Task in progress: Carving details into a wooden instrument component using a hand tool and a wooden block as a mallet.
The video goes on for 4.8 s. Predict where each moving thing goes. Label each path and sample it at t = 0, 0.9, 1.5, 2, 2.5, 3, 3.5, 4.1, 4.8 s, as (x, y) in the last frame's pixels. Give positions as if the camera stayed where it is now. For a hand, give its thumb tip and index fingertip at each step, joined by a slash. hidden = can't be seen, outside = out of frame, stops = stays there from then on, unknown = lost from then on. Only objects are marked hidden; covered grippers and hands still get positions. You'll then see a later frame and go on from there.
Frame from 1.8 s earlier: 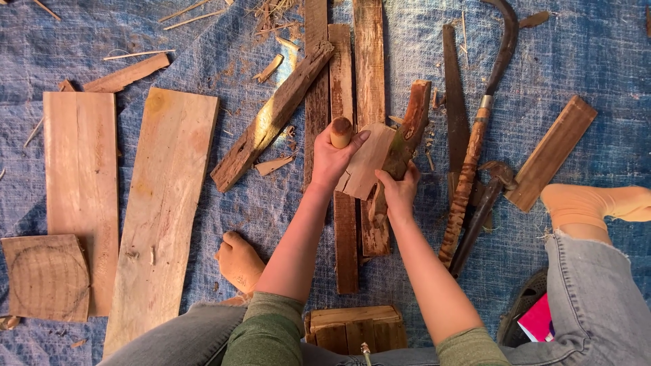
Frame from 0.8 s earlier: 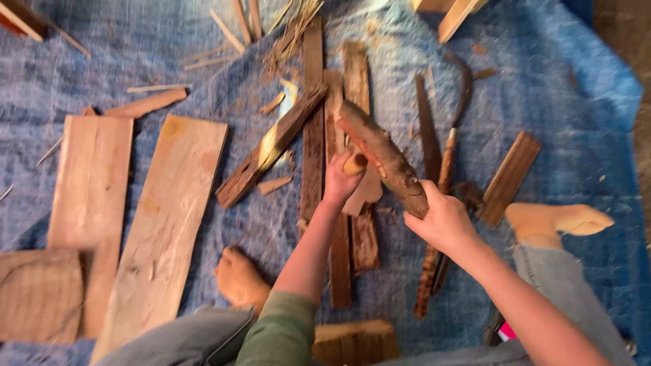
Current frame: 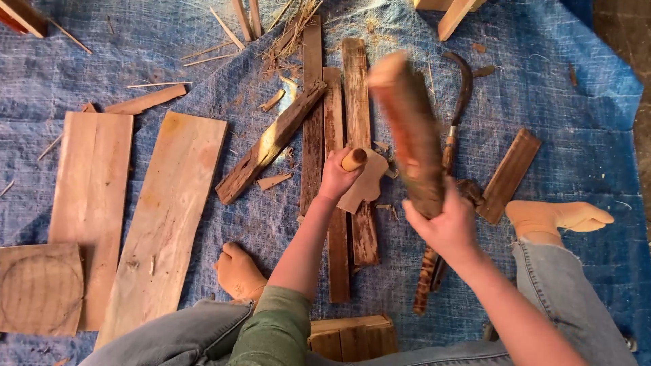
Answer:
wooden-handled chisel: (351, 163) (316, 145) (334, 144) (352, 140) (361, 144) (359, 150) (359, 151) (331, 148) (279, 161)
rough log mallet: (412, 142) (369, 193) (369, 193) (370, 197) (574, 126) (616, 144) (612, 150) (445, 185) (373, 207)
left hand: (367, 167)/(360, 160) (339, 138)/(329, 147) (357, 143)/(345, 147) (373, 146)/(361, 128) (375, 147)/(369, 144) (372, 155)/(367, 152) (375, 158)/(368, 148) (352, 150)/(340, 151) (287, 144)/(286, 151)
right hand: (404, 204)/(423, 185) (367, 220)/(375, 213) (367, 221)/(374, 214) (368, 219)/(377, 207) (493, 151)/(520, 134) (542, 155)/(563, 149) (529, 162)/(574, 141) (419, 221)/(429, 220) (371, 233)/(376, 228)

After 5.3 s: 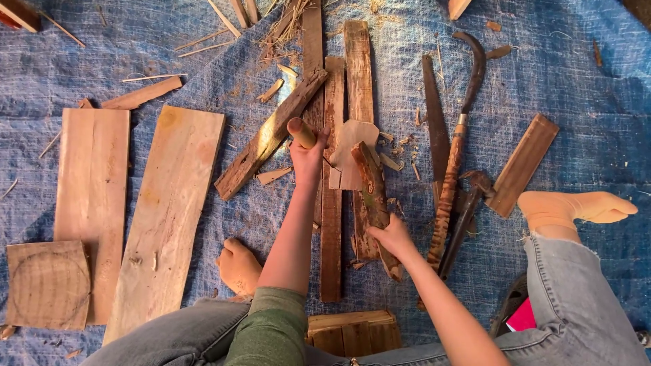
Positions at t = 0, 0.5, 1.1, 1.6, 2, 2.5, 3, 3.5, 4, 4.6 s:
wooden-handled chisel: (306, 137) (324, 133) (312, 125) (318, 134) (323, 131) (327, 132) (328, 125) (341, 130) (341, 136) (346, 140)
rough log mallet: (375, 201) (375, 201) (375, 200) (375, 199) (374, 199) (373, 202) (380, 203) (395, 91) (360, 132) (391, 99)
left hand: (327, 130)/(320, 139) (346, 128)/(334, 137) (306, 115)/(324, 139) (319, 127)/(326, 143) (321, 126)/(332, 138) (326, 128)/(331, 144) (345, 124)/(337, 133) (354, 137)/(351, 132) (354, 142)/(350, 141) (359, 149)/(351, 146)
right hand: (372, 230)/(377, 225) (368, 230)/(376, 224) (369, 230)/(378, 219) (366, 231)/(378, 223) (367, 229)/(377, 224) (368, 232)/(375, 226) (372, 233)/(377, 227) (416, 162)/(426, 142) (416, 176)/(421, 166) (414, 165)/(438, 144)

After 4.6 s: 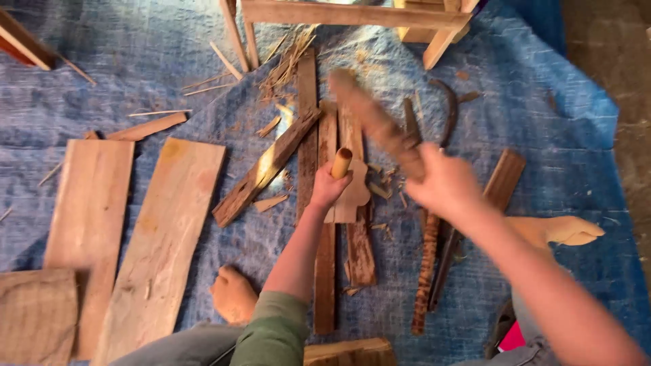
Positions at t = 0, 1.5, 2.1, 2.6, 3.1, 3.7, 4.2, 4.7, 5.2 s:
wooden-handled chisel: (340, 167) (299, 175) (263, 179) (288, 172) (333, 168) (306, 161) (321, 179) (338, 178) (302, 124)
rough log mallet: (382, 128) (365, 201) (363, 199) (364, 197) (363, 205) (378, 198) (401, 202) stops
flat carved wooden piece: (350, 193) (350, 193) (350, 193) (350, 193) (342, 194) (327, 184) (341, 192) (357, 192) (349, 179)
left hand: (352, 175)/(345, 173) (322, 173)/(314, 173) (271, 163)/(267, 170) (297, 155)/(292, 164) (347, 175)/(337, 161) (303, 172)/(299, 168) (323, 191)/(313, 186) (344, 195)/(342, 193) (326, 134)/(306, 113)
right hand: (405, 184)/(424, 166) (365, 232)/(380, 217) (366, 231)/(378, 216) (365, 231)/(378, 216) (365, 235)/(377, 217) (370, 233)/(384, 224) (348, 218)/(349, 221) (359, 202)/(351, 214) (351, 197)/(352, 200)

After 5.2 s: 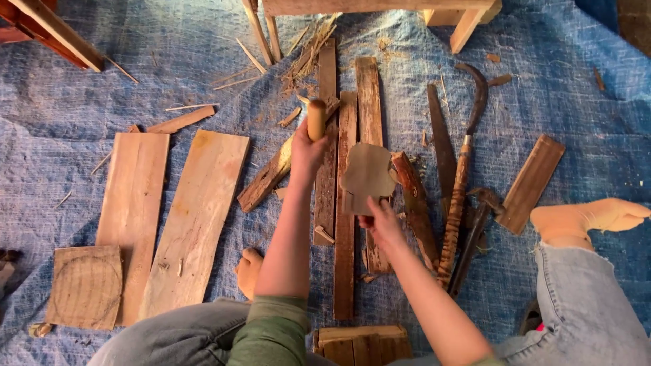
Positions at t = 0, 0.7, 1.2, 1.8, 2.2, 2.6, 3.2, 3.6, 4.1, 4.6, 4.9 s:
wooden-handled chisel: (316, 124) (347, 88) (321, 148) (307, 161) (328, 149) (326, 148) (329, 136) (335, 134) (361, 131) (355, 129) (359, 133)
flat carved wooden piece: (367, 178) (348, 180) (363, 192) (364, 164) (368, 149) (370, 151) (369, 142) (368, 140) (367, 142) (351, 159) (351, 159)
left hand: (339, 134)/(320, 113) (337, 122)/(345, 101) (327, 158)/(326, 153) (322, 172)/(319, 161) (340, 156)/(339, 143) (334, 155)/(336, 147) (341, 141)/(336, 135) (350, 140)/(339, 133) (372, 141)/(359, 132) (369, 141)/(359, 138) (369, 146)/(364, 140)
right hand: (369, 195)/(371, 198) (349, 215)/(346, 212) (380, 191)/(395, 191) (385, 157)/(398, 149) (369, 209)/(380, 199) (370, 194)/(378, 191) (369, 185)/(375, 186) (367, 185)/(374, 186) (368, 188)/(374, 188) (419, 244)/(438, 224) (413, 229)/(414, 224)

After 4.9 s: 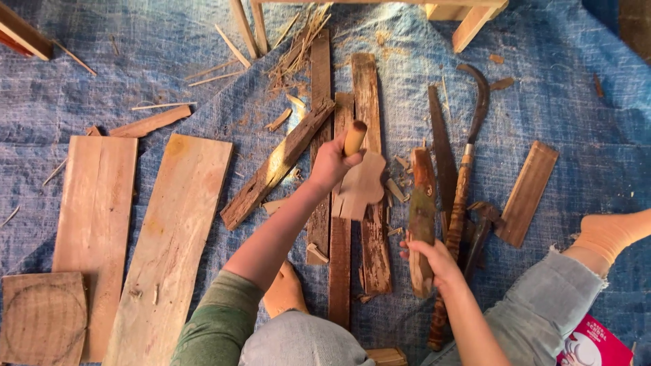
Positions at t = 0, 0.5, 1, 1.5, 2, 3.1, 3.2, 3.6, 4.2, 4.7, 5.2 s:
wooden-handled chisel: (353, 141) (338, 158) (340, 158) (345, 162) (349, 165) (353, 167) (353, 168) (346, 166) (350, 169) (345, 164) (307, 173)
rough log mallet: (421, 219) (383, 235) (384, 219) (506, 140) (618, 188) (625, 197) (626, 198) (446, 111) (436, 150) (383, 209) (386, 209)
left hand: (364, 156)/(357, 149) (351, 167)/(348, 162) (360, 164)/(351, 164) (361, 169)/(354, 169) (362, 171)/(360, 163) (363, 177)/(360, 172) (365, 175)/(360, 172) (358, 174)/(357, 157) (365, 177)/(358, 169) (365, 171)/(357, 163) (333, 167)/(322, 177)
right hand: (409, 244)/(408, 236) (379, 273)/(387, 257) (382, 254)/(398, 239) (441, 204)/(460, 180) (523, 175)/(542, 160) unknown

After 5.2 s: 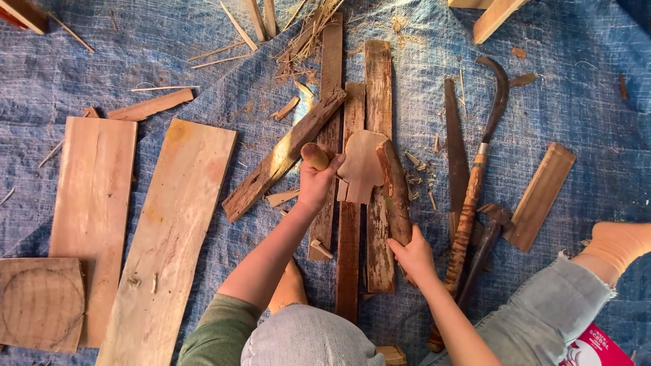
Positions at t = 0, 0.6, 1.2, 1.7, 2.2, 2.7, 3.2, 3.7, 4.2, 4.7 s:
wooden-handled chisel: (318, 160) (335, 154) (337, 142) (342, 166) (347, 162) (348, 170) (342, 166) (336, 168) (335, 171) (300, 154)
rough log mallet: (397, 201) (389, 200) (392, 202) (412, 192) stops
flat carved wooden piece: (361, 167) (361, 167) (361, 167) (374, 156) (376, 157) (366, 156) (350, 165) (358, 138) (362, 136) (367, 160)
left hand: (346, 155)/(334, 165) (362, 158)/(349, 161) (351, 154)/(339, 145) (354, 186)/(354, 173) (369, 176)/(364, 159) (363, 181)/(361, 164) (366, 181)/(361, 166) (360, 181)/(353, 158) (357, 180)/(350, 156) (325, 148)/(318, 145)
right hand: (391, 242)/(403, 231) (388, 240)/(403, 227) (382, 244)/(397, 231) (378, 196)/(381, 199) (401, 190)/(401, 209) (393, 195)/(394, 211) (394, 199)/(388, 202) (398, 193)/(396, 212) (391, 196)/(388, 210) (370, 197)/(365, 213)

